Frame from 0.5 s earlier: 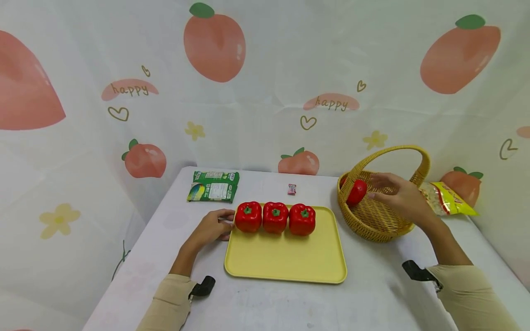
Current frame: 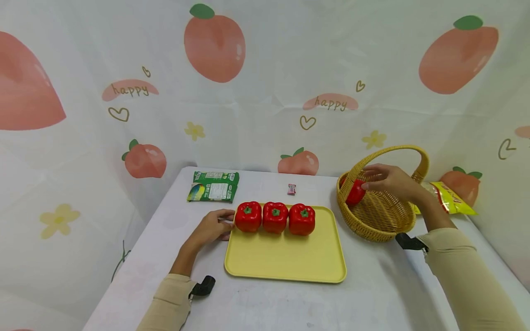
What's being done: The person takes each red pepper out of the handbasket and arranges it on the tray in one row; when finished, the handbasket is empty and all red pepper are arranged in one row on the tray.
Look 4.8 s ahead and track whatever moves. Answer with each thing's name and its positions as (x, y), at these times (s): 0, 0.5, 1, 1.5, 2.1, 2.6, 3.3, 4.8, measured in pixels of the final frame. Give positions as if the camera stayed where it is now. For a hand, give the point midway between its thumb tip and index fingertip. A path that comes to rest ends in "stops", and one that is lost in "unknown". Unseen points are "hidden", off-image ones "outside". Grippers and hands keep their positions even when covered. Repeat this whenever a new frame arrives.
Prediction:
red bell pepper: (352, 190) (352, 190) (352, 190) (352, 189) (356, 190) (365, 187) (373, 196) (339, 208)
right hand: (362, 178) (362, 179) (356, 184) (356, 187) (359, 183) (368, 180) (378, 191) (340, 207)

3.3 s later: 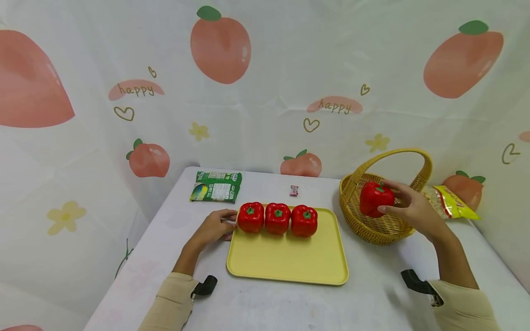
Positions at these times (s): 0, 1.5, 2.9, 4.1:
red bell pepper: (376, 200) (342, 211) (334, 220) (332, 223)
right hand: (381, 195) (343, 210) (335, 219) (332, 223)

